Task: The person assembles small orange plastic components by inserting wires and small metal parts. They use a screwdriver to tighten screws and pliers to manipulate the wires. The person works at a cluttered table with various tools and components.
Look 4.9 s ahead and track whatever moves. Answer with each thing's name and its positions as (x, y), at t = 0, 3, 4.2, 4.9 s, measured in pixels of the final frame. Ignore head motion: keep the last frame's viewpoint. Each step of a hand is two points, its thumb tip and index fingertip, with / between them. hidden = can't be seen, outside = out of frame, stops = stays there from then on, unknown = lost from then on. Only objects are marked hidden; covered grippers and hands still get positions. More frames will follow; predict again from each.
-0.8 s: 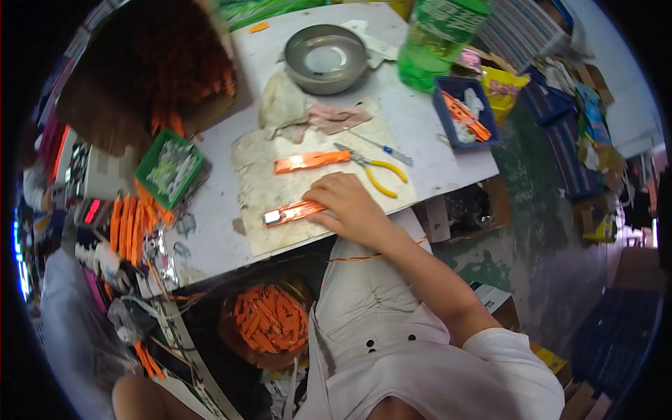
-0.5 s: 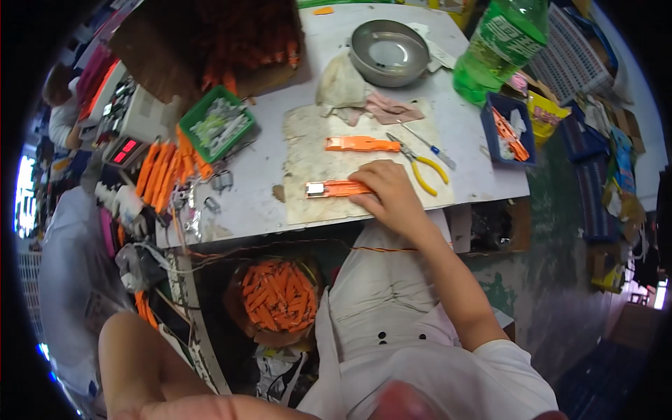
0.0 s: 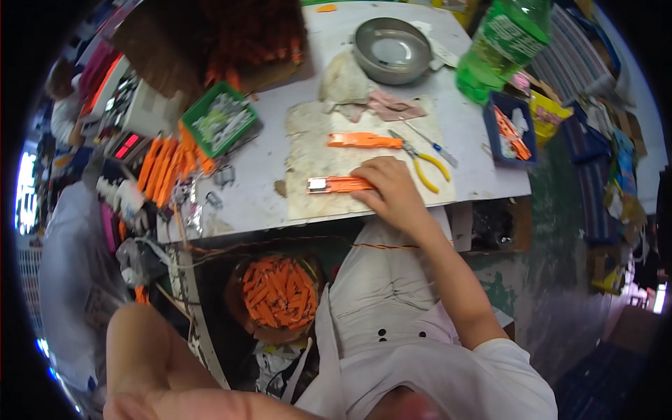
small silver motor: (317, 184) (317, 184) (316, 190) (338, 234)
right hand: (355, 198)/(356, 176) (557, 303)/(597, 242) (343, 202)/(348, 180) (353, 247)/(358, 234)

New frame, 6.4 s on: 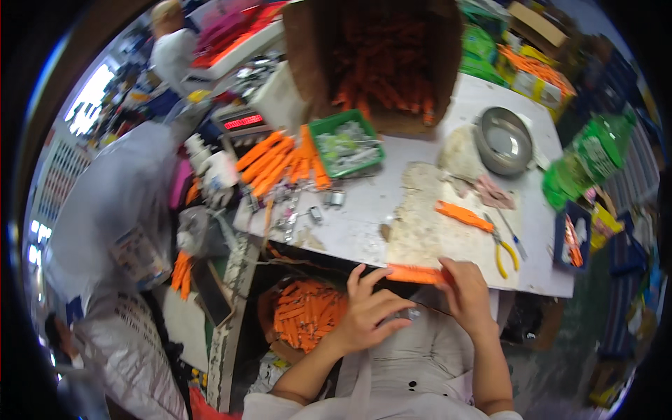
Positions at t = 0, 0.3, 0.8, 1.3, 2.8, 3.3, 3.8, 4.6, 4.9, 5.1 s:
orange plastic housing half: (418, 274) (381, 295) (172, 245) hidden hidden hidden hidden hidden hidden hidden
small silver motor: (411, 313) (382, 324) (381, 296) (380, 267) (428, 255) (295, 198) hidden hidden hidden hidden
twisted wire with yellow plug: (446, 312) (446, 312) (446, 312) (446, 312) (446, 312) (452, 315) (443, 313) (440, 318) (443, 322) (450, 326)
left hand: (410, 323)/(408, 304) (377, 331)/(375, 314) (174, 265)/(169, 260) (384, 276)/(382, 260) (430, 262)/(431, 247) (312, 189)/(298, 174) (340, 207)/(341, 196) (402, 106)/(408, 98) (402, 114)/(408, 106) (399, 118)/(403, 113)
right hand: (439, 286)/(444, 261) (413, 304)/(410, 274) (436, 311)/(443, 283) (473, 230)/(482, 210) (423, 395)/outside (497, 332)/(496, 327) (491, 331)/(491, 320) (498, 302)/(487, 302) (513, 298)/(500, 288) (529, 303)/(519, 295)

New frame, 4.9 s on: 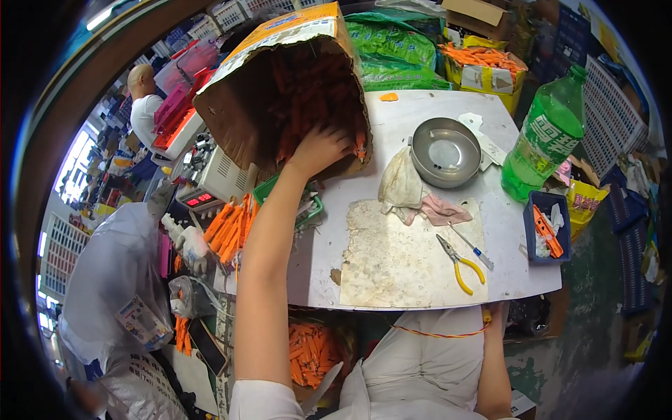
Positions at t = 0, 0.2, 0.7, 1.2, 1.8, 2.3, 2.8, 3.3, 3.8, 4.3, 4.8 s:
twisted wire with yellow plug: (443, 335) (448, 339) (433, 331) (443, 331) (435, 323) (447, 380) (422, 349) (420, 340) (427, 318) (422, 338) (441, 337)
orange plastic housing with motor: hidden hidden (349, 180) (366, 342) (391, 349) (417, 343) (384, 314) (392, 302) (407, 276) (390, 289) (399, 326)
left hand: (342, 153)/(346, 143) (339, 158)/(343, 152) (304, 152)/(322, 149) (339, 314)/(358, 315) (357, 324)/(378, 323) (382, 312)/(409, 315) (409, 321)/(392, 284) (415, 315)/(407, 279) (427, 291)/(431, 268) (403, 302)/(396, 276) (407, 342)/(410, 314)
right hand: (507, 297)/(493, 289) (524, 298)/(513, 292) (491, 318)/(508, 315) (520, 306)/(518, 300) (487, 287)/(488, 296) (462, 361)/(462, 346) (397, 339)/(414, 328) (398, 336)/(414, 327) (407, 312)/(424, 306) (426, 330)/(437, 309) (489, 268)/(493, 260)

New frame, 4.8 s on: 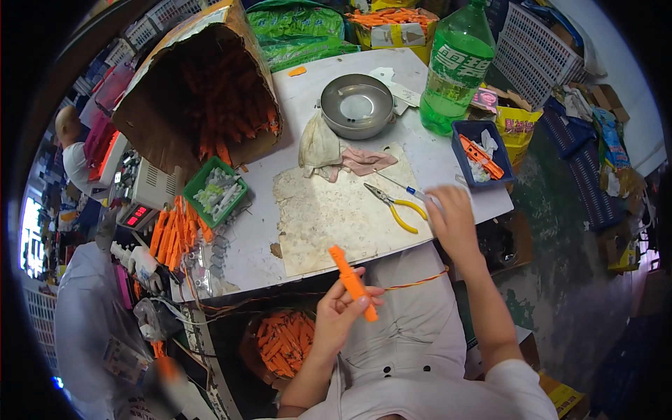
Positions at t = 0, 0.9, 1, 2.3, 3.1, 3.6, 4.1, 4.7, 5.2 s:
orange plastic housing with motor: (353, 283) (361, 286) (362, 288) (367, 282) (366, 275) (371, 282) (369, 283) (387, 285) (323, 273)
small screwdriver with blue and clear handle: (407, 189) (399, 258) (402, 260) (407, 281) (408, 295) (412, 299) (408, 267) (402, 227) (376, 256)
left hand: (366, 297)/(361, 270) (368, 304)/(367, 270) (368, 307)/(367, 273) (373, 300)/(367, 263) (372, 291)/(366, 259) (373, 297)/(370, 265) (369, 296)/(376, 270) (371, 298)/(379, 274) (328, 288)/(320, 254)
right hand: (429, 206)/(431, 197) (410, 263)/(401, 262) (412, 261)/(403, 270) (419, 283)/(413, 285) (419, 300)/(413, 296) (420, 299)/(414, 307) (432, 287)/(427, 271) (407, 242)/(393, 248) (390, 274)/(381, 252)

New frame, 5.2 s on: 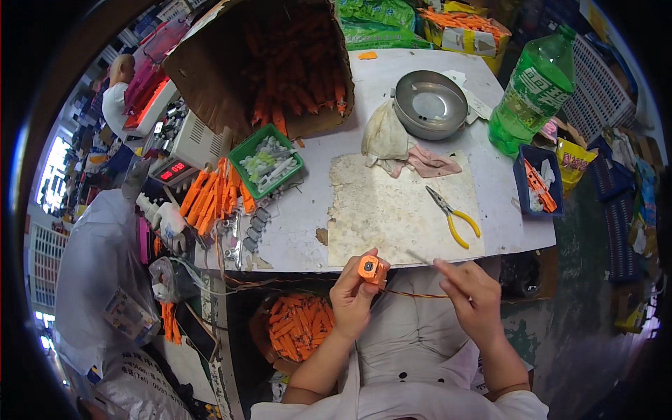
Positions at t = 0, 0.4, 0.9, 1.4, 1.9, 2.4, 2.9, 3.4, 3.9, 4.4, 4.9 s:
orange plastic housing with motor: (372, 270) (377, 271) (380, 267) (398, 253) (399, 243) (405, 246) (399, 238) (407, 238) (408, 235) stops
small screwdriver with blue and clear handle: (433, 265) (428, 277) (428, 272) (442, 269) (439, 264) (447, 265) (444, 253) (448, 249) (443, 243) (446, 258) (439, 260)
left hand: (375, 287)/(371, 249) (377, 283)/(377, 253) (378, 279)/(380, 250) (391, 262)/(394, 237) (394, 252)/(397, 229) (397, 256)/(399, 232) (405, 245)/(399, 211) (413, 249)/(403, 209) (416, 243)/(406, 209) (409, 231)/(407, 212) (411, 235)/(408, 217)
right hand: (438, 285)/(437, 261) (446, 294)/(434, 275) (452, 290)/(436, 272) (448, 281)/(443, 262) (453, 280)/(445, 261) (452, 277)/(447, 259) (452, 264)/(442, 248) (463, 255)/(453, 249) (465, 263)/(454, 243) (458, 267)/(449, 256) (465, 281)/(445, 263)

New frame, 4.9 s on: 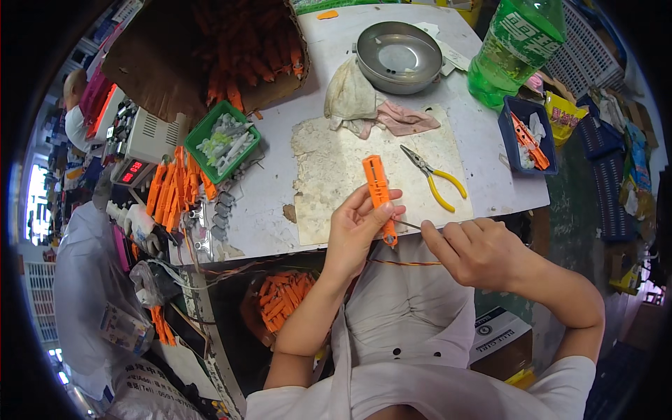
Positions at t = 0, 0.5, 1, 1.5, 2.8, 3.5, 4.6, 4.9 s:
orange plastic housing with motor: (380, 198) (377, 201) (365, 191) (367, 194) (364, 215) (364, 214) (369, 211) (372, 211)
small screwdriver with blue and clear handle: (422, 228) (432, 232) (430, 208) (454, 147) stops
left hand: (388, 202)/(384, 181) (384, 209)/(382, 184) (368, 193)/(366, 173) (370, 203)/(361, 177) (337, 228)/(333, 213) (337, 225)/(333, 212) (359, 222)/(357, 212) (361, 223)/(361, 213)
right hand: (453, 249)/(429, 232) (444, 237)/(432, 233) (455, 226)/(441, 207) (392, 206)/(386, 185) (373, 227)/(370, 202) (382, 223)/(379, 202) (376, 226)/(371, 198) (375, 229)/(369, 200)

